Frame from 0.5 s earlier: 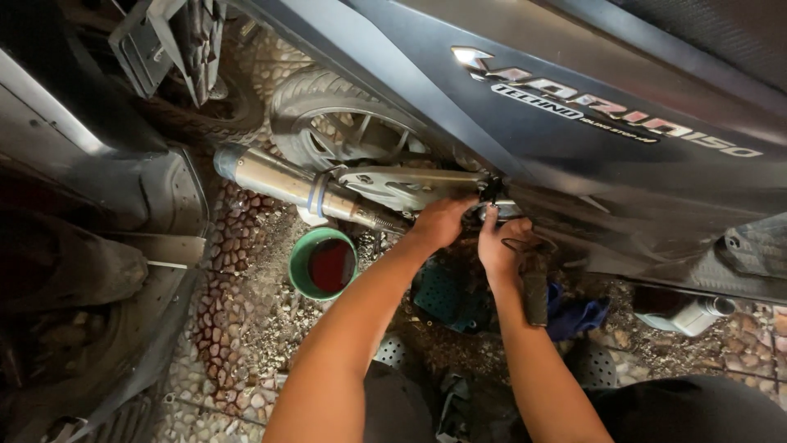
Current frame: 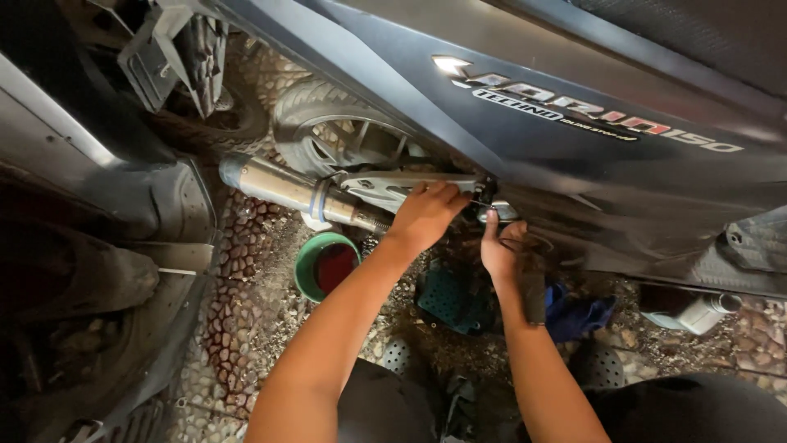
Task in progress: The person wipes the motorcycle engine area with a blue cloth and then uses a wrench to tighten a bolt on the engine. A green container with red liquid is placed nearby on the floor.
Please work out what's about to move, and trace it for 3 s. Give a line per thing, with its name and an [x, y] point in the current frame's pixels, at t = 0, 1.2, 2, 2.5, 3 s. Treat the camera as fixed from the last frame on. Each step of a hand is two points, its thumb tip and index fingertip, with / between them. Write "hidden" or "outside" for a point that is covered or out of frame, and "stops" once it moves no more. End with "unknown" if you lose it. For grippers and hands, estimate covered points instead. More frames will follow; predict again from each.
left hand: [450, 211]/[469, 197] [451, 217]/[467, 210] [442, 206]/[460, 190] [436, 205]/[448, 193] [449, 216]/[461, 213]

